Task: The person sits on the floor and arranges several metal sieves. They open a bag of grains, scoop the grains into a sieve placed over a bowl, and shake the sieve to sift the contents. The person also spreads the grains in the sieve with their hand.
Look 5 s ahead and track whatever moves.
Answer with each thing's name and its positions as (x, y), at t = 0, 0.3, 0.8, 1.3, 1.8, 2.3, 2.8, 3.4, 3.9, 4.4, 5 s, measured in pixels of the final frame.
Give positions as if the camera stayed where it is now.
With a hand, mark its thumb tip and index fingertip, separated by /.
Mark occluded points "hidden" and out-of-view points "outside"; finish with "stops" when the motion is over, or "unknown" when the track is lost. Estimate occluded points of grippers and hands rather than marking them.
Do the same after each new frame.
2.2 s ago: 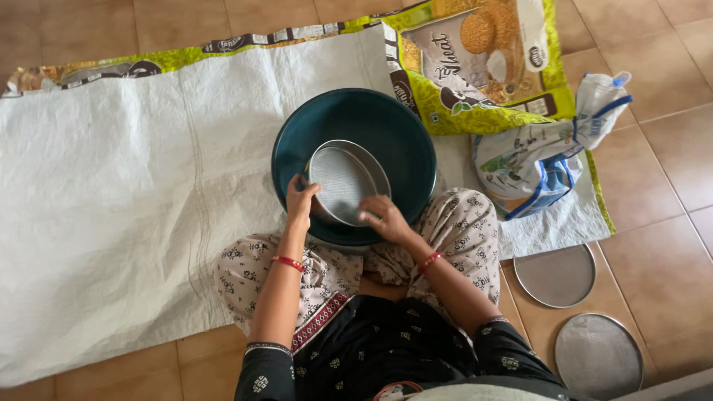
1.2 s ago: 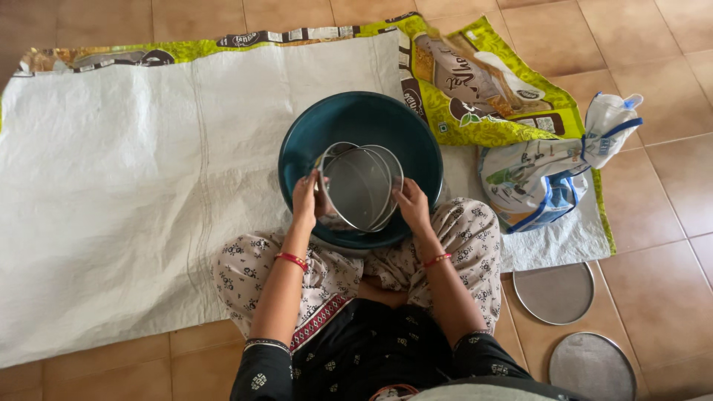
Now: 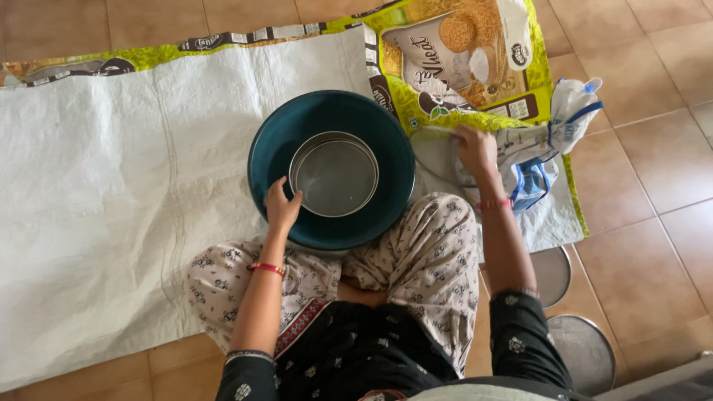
round steel sieve frame: (334, 174) (332, 179) (332, 184) (331, 186) (330, 188) (332, 177) (312, 190) (291, 171) (276, 161) (297, 165) (323, 188)
round metal mesh disc: (448, 157) (466, 75) (443, 89) (450, 80) stops
round metal mesh disc: (335, 178) (335, 178) (335, 178) (335, 178) (335, 178) (333, 177) (332, 190) (350, 161) (449, 100) (452, 95) (441, 107)
left hand: (300, 192)/(284, 177) (299, 200)/(287, 188) (303, 201)/(288, 187) (305, 206)/(288, 187) (303, 205)/(276, 187) (294, 195)/(280, 171) (305, 195)/(302, 178) (274, 182)/(275, 181) (229, 188)/(242, 191) (241, 184)/(253, 194) (285, 188)/(284, 189)
right hand: (458, 136)/(454, 133) (496, 74)/(489, 69) (458, 100)/(450, 99) (442, 126)/(449, 107) (416, 108)/(422, 97) (375, 178)/(377, 168) (365, 173)/(361, 176) (396, 161)/(392, 161) (464, 131)/(469, 122) (453, 119)/(464, 120) (442, 152)/(439, 143)

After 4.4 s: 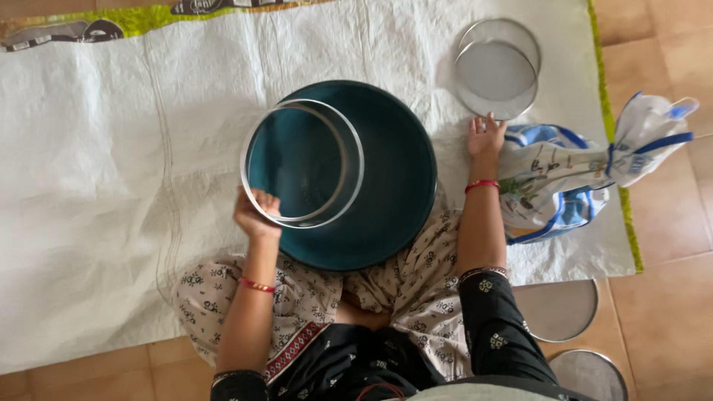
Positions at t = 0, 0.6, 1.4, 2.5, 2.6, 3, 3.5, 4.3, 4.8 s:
round steel sieve frame: (302, 164) (333, 184) (337, 174) stops
round metal mesh disc: (496, 80) (475, 97) stops
round metal mesh disc: (558, 306) (558, 306) (558, 306) (558, 306) (558, 306) (558, 306) (558, 306) (509, 295) (594, 319)
round metal mesh disc: (586, 379) (586, 379) (586, 379) (586, 379) (586, 379) (579, 351) (580, 350) (566, 297) (440, 250)
left hand: (238, 187)/(250, 200) (288, 187)/(288, 183) (325, 219)/(319, 200) (482, 320)/(492, 306) (507, 340)/(516, 320) (482, 274)/(480, 260) (478, 279)/(484, 261) (495, 269)/(500, 262) (377, 243)/(384, 231)
right hand: (493, 111)/(506, 110) (475, 158)/(473, 147) (490, 310)/(496, 310) (559, 339)/(578, 333) (560, 354)/(602, 342) (577, 337)/(623, 351) (596, 337)/(613, 353) (525, 288)/(545, 295) (618, 316)/(611, 318)

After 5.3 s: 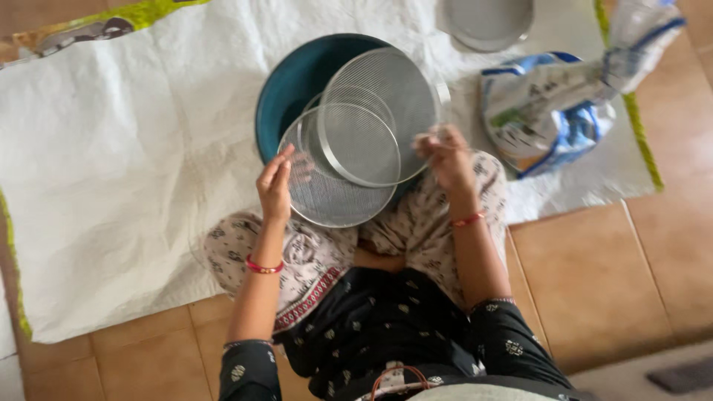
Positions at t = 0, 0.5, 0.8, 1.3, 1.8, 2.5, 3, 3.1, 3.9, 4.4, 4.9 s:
round metal mesh disc: (381, 117) (338, 169) (338, 168) (336, 170) (335, 171) (335, 173) (337, 171) (345, 160) (367, 117) (467, 45) (460, 18)
round metal mesh disc: (339, 165) (328, 161) (326, 160) (316, 155) (314, 154) (310, 152) (306, 151) (286, 150) (265, 153) (300, 152) (350, 137)
left hand: (287, 162)/(287, 147) (293, 175)/(281, 159) (292, 176)/(280, 160) (286, 175)/(270, 159) (286, 176)/(270, 160) (288, 179)/(272, 162) (283, 177)/(270, 162) (265, 176)/(260, 164) (241, 178)/(234, 165) (261, 167)/(258, 151) (332, 170)/(314, 147)
right hand: (434, 134)/(433, 133) (377, 165)/(377, 154) (378, 162)/(375, 154) (379, 163)/(377, 158) (377, 163)/(376, 161) (379, 163)/(378, 160) (382, 159)/(382, 157) (388, 153)/(388, 151) (410, 143)/(410, 135) (476, 74)/(484, 69) (442, 85)/(449, 73)

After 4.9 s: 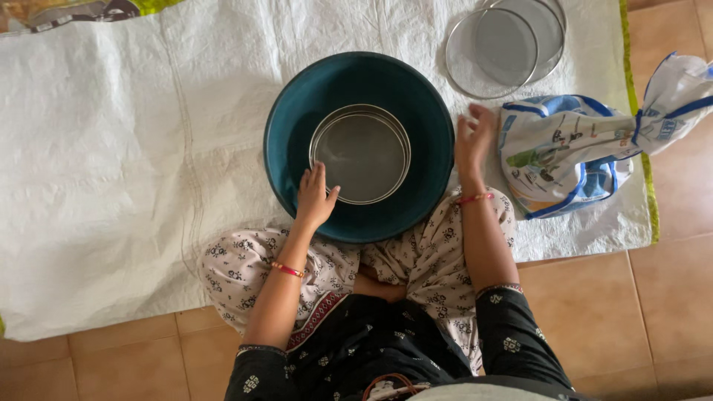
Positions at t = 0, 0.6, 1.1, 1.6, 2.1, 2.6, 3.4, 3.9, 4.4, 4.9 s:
round steel sieve frame: (360, 154) (361, 162) (360, 163) (352, 152) (354, 141) (356, 176) (354, 173) stops
round metal mesh disc: (361, 158) (354, 168) (351, 174) (341, 172) (345, 142) (347, 165) (349, 163) (345, 172) (344, 176) (340, 178)
left hand: (337, 189)/(321, 163) (326, 194)/(311, 178) (327, 191)/(313, 178) (315, 183)/(295, 160) (310, 175)/(281, 148) (296, 190)/(283, 140) (298, 179)/(293, 143) (315, 156)/(306, 139) (312, 157)/(308, 142) (313, 150)/(311, 140)
right hand: (462, 116)/(470, 105) (344, 204)/(319, 170) (353, 204)/(320, 166) (388, 164)/(413, 148) (394, 157)/(396, 142) (410, 152)/(398, 141) (396, 159)/(392, 143) (360, 172)/(368, 137) (341, 193)/(342, 132) (344, 212)/(321, 154)

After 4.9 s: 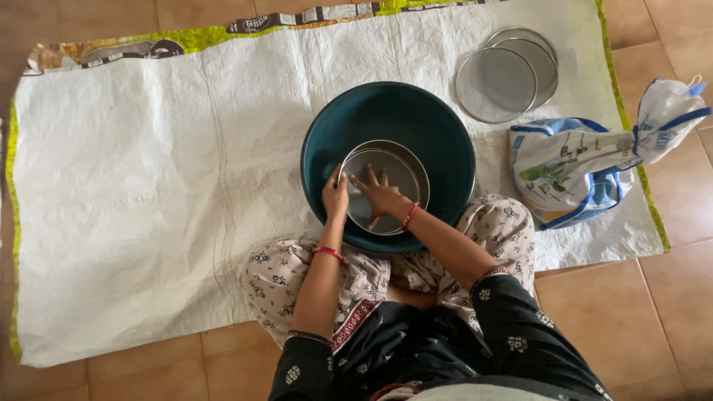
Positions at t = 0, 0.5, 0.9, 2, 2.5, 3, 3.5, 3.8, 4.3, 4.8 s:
tied white and blue grain bag: (579, 165) (579, 165) (579, 165) (579, 165) (579, 165) (553, 152) (584, 138) (563, 164) (235, 210) (219, 229)
left hand: (343, 175)/(340, 166) (341, 175)/(332, 163) (358, 180)/(349, 184) (359, 204)/(354, 209) (345, 209)/(330, 201) (366, 204)/(357, 186) (342, 209)/(315, 199) (455, 251)/(407, 216) (255, 248)/(203, 237) (194, 261)/(200, 246)
right hand: (372, 231)/(350, 178) (368, 228)/(352, 175) (372, 221)/(381, 171) (381, 210)/(382, 163) (548, 170)/(572, 158) (608, 139)/(612, 138) (646, 132)/(668, 121) (656, 161)/(672, 142) (263, 202)/(253, 182) (237, 214)/(231, 209)

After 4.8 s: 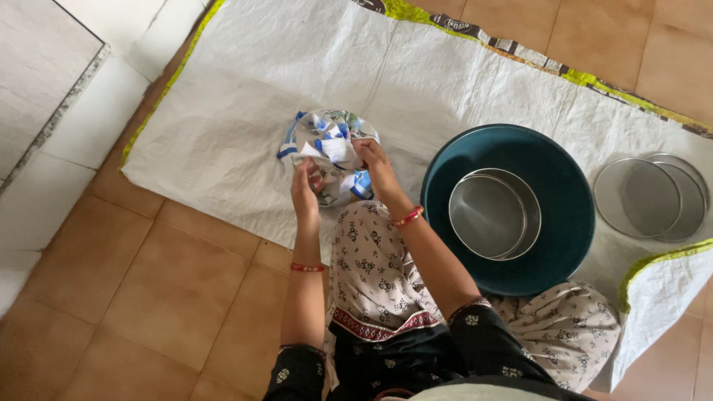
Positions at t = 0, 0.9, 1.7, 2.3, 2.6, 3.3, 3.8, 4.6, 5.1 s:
round metal mesh disc: (662, 199) (662, 199) (662, 199) (662, 199) (662, 199) (662, 199) (662, 199) (686, 215) (620, 239)
round metal mesh disc: (637, 198) (637, 198) (637, 198) (661, 289) (639, 328) (682, 375) (687, 366) stops
left hand: (302, 168)/(309, 159) (320, 172)/(295, 159) (437, 165)/(435, 140) (431, 164)/(428, 142) (429, 167)/(425, 145) stops
right hand: (359, 153)/(357, 146) (459, 177)/(457, 172) (602, 240)/(635, 228) (598, 312)/(618, 320) (631, 341)/(674, 365) (609, 335)/(658, 362) (594, 271)/(628, 265) (583, 227)/(615, 217) (555, 253)/(577, 238)

